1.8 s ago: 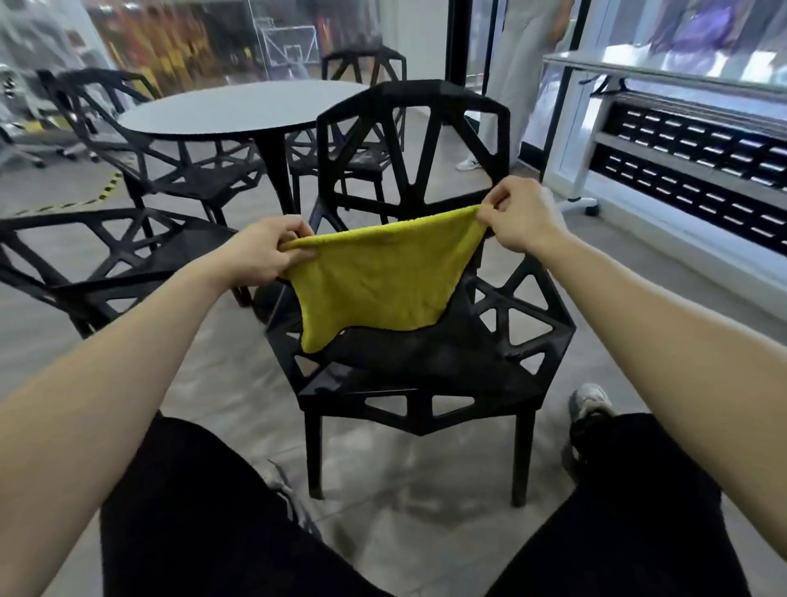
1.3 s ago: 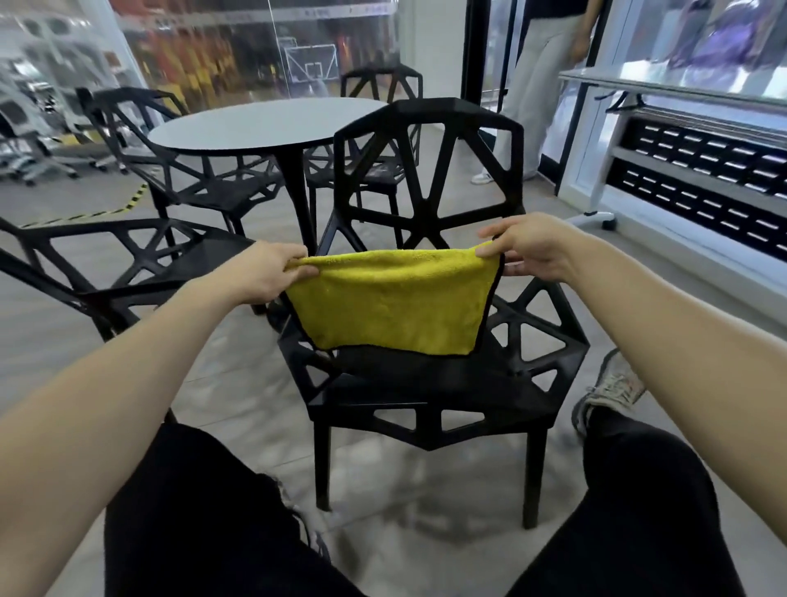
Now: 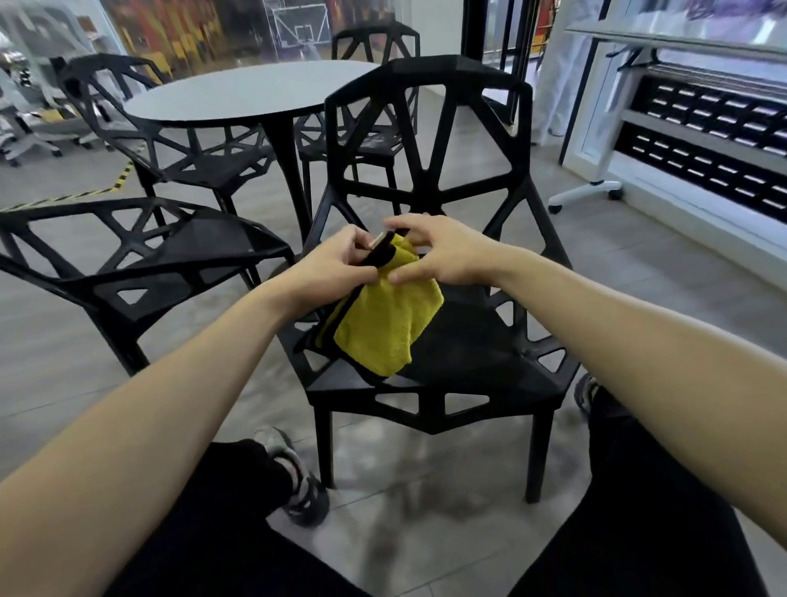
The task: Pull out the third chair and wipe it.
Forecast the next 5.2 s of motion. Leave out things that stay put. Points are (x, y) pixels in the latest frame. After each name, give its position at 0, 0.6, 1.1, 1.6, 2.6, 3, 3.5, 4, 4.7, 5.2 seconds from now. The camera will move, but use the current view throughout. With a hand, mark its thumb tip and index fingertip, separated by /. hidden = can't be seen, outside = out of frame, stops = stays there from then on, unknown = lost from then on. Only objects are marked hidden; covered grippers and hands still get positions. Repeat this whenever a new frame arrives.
yellow cleaning cloth: (384, 314) (410, 356) (381, 380) (389, 295) (385, 375) (394, 317) (360, 351) (352, 321) (323, 225) (289, 287)
left hand: (375, 280)/(376, 254) (360, 376)/(355, 365) (284, 302)/(289, 320) (278, 315)/(287, 330) (279, 309)/(286, 323) (279, 310)/(285, 325) (278, 311)/(285, 327) (276, 311)/(285, 329) (279, 305)/(295, 286) (280, 309)/(290, 305)
right hand: (394, 284)/(386, 231) (467, 376)/(451, 366) (362, 397)/(364, 354) (371, 301)/(381, 279) (396, 417)/(385, 384) (413, 298)/(411, 275) (338, 364)/(343, 332) (337, 343)/(341, 301) (317, 225)/(330, 198) (286, 289)/(285, 265)

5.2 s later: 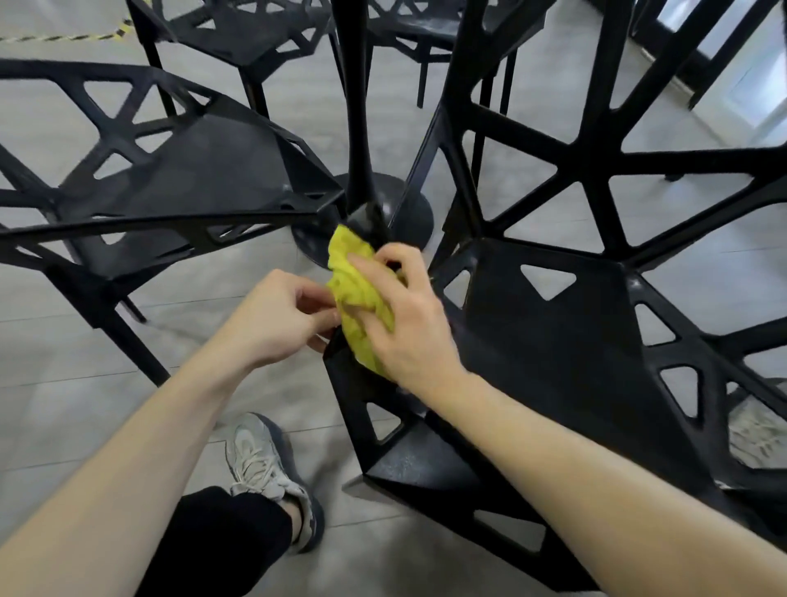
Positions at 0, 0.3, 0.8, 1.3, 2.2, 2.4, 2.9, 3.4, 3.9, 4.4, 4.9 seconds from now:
yellow cleaning cloth: (359, 293) (398, 267) (345, 336) (402, 325) (370, 323) (375, 440) (391, 438) (488, 487) (463, 472) (407, 386) (600, 429)
left hand: (335, 314)/(352, 313) (334, 334)/(355, 316) (314, 368)/(337, 362) (294, 355)/(336, 340) (305, 342)/(336, 344) (298, 364)/(333, 374) (315, 339)/(348, 331) (340, 325)/(342, 342) (348, 370)/(357, 382) (386, 333)/(366, 349) (494, 482)/(506, 471)
right hand: (354, 295)/(356, 251) (400, 273)/(401, 237) (337, 357)/(329, 312) (387, 304)/(395, 293) (371, 302)/(377, 263) (372, 436)/(356, 394) (382, 430)/(389, 388) (477, 504)/(493, 446) (467, 509)/(460, 458) (424, 406)/(407, 362) (559, 451)/(591, 406)

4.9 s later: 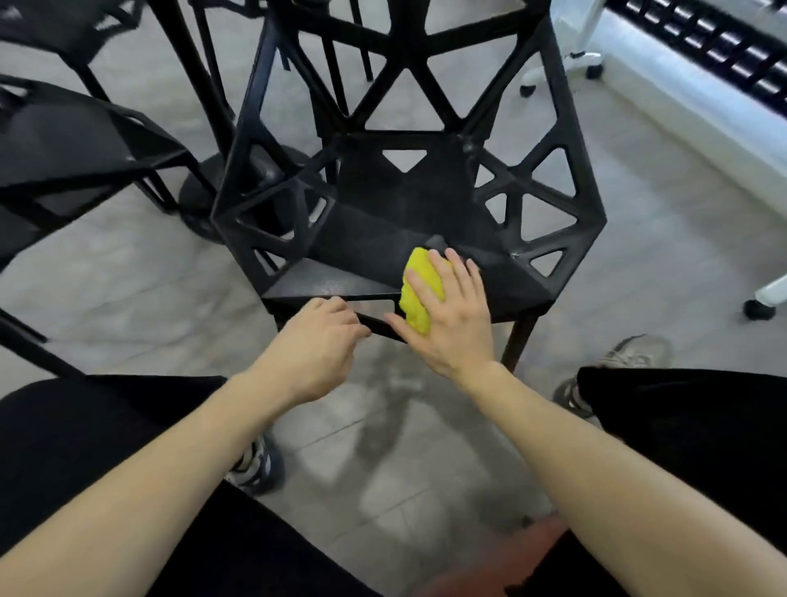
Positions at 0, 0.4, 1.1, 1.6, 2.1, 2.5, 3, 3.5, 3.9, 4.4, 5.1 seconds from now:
yellow cleaning cloth: (422, 286) (518, 270) (444, 291) (455, 286) (423, 221) (452, 197) (439, 184) (416, 169) (466, 180) (479, 179) (456, 250)
left hand: (348, 347)/(361, 340) (348, 354)/(357, 320) (404, 317)/(392, 257) (422, 314)/(406, 249) (409, 291)/(375, 236) (404, 291)/(376, 236) (393, 254)/(390, 187) (395, 253)/(380, 188) (395, 256)/(379, 193) (394, 258)/(376, 198) (332, 235)/(319, 252)
right hand: (394, 310)/(415, 272) (501, 271)/(517, 246) (431, 300)/(437, 269) (437, 287)/(439, 258) (407, 213)/(414, 195) (441, 192)/(446, 175) (429, 180)/(435, 159) (407, 171)/(408, 144) (476, 191)/(463, 163) (488, 191)/(483, 174) (439, 244)/(441, 220)

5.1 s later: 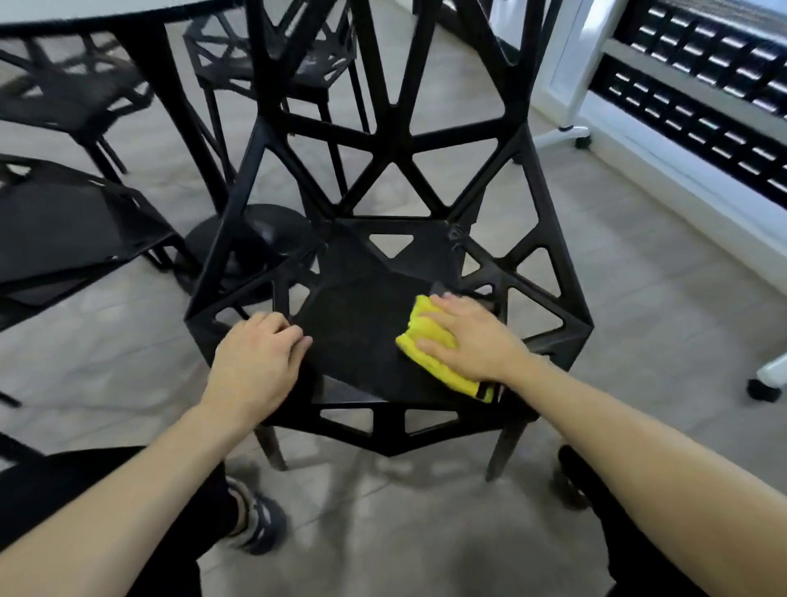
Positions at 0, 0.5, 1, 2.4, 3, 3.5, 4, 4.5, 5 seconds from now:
yellow cleaning cloth: (437, 345) (383, 296) (350, 262) (492, 377) (538, 357) (487, 357) (460, 402) (465, 286) (506, 324)
left hand: (306, 332)/(293, 348) (252, 349)/(238, 328) (252, 353)/(238, 328) (271, 377)/(278, 348) (341, 466)/(350, 414) (346, 458)/(340, 426) (339, 463)/(317, 457) (403, 381)/(382, 346) (441, 393)/(411, 340)
right hand: (418, 340)/(423, 311) (356, 292)/(381, 263) (318, 267)/(342, 237) (465, 382)/(491, 347) (525, 361)/(545, 332) (482, 355)/(497, 323) (468, 421)/(449, 385) (479, 315)/(482, 300) (525, 338)/(523, 335)

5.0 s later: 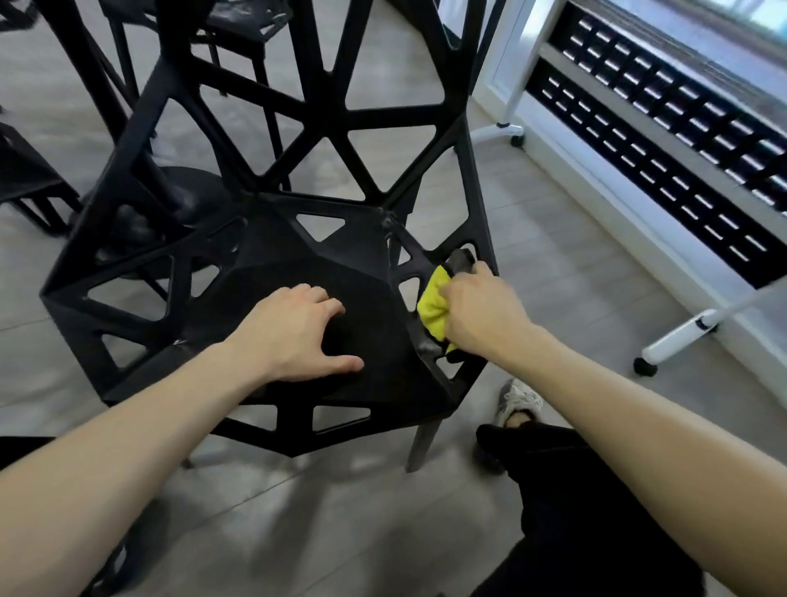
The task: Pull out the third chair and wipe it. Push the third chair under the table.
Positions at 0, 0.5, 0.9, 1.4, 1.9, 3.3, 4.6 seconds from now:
yellow cleaning cloth: (439, 299) (466, 282) (471, 296) (355, 379) (221, 490) outside outside
black lattice chair: (314, 271) (314, 271) (314, 271) (314, 271) (314, 271) (314, 271) (313, 221)
left hand: (371, 363)/(344, 312) (356, 422)/(342, 286) (356, 418)/(331, 281) (327, 402)/(319, 370) (225, 417)/(226, 406) (359, 30)/(313, 45) outside/(451, 25)
right hand: (455, 313)/(454, 310) (481, 316)/(470, 268) (485, 327)/(473, 283) (352, 364)/(376, 336) (251, 460)/(236, 350) outside outside

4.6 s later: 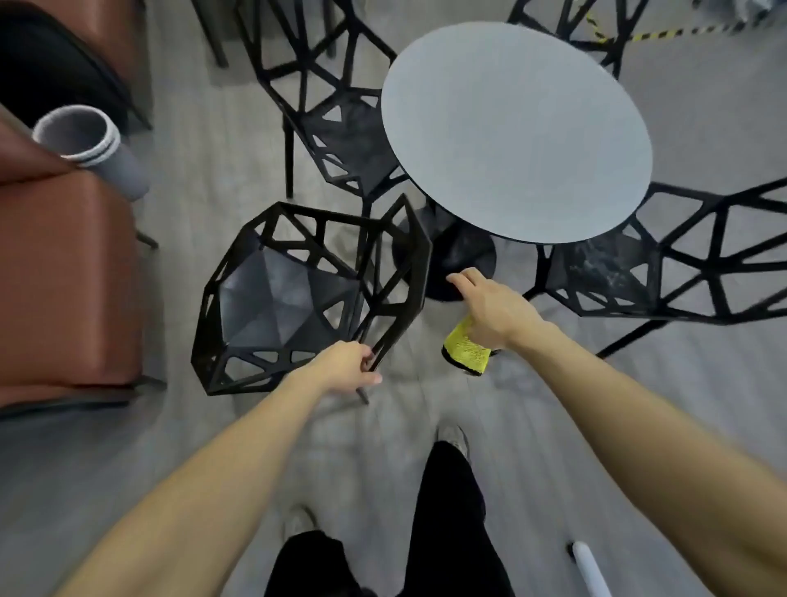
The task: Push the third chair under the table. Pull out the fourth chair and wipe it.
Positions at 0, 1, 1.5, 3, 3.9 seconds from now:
yellow cleaning cloth: (467, 346) (487, 437) (494, 518) outside outside
black lattice chair: (307, 302) (340, 376) (423, 351) (474, 322) (474, 322)
black lattice chair: (621, 268) (621, 268) (621, 268) (621, 268) (616, 253)
left hand: (381, 377)/(368, 370) (307, 518)/(311, 509) (315, 425)/(332, 406) outside outside/(785, 282)
right hand: (481, 323)/(455, 281) (493, 425)/(472, 412) (516, 498)/(498, 472) outside outside

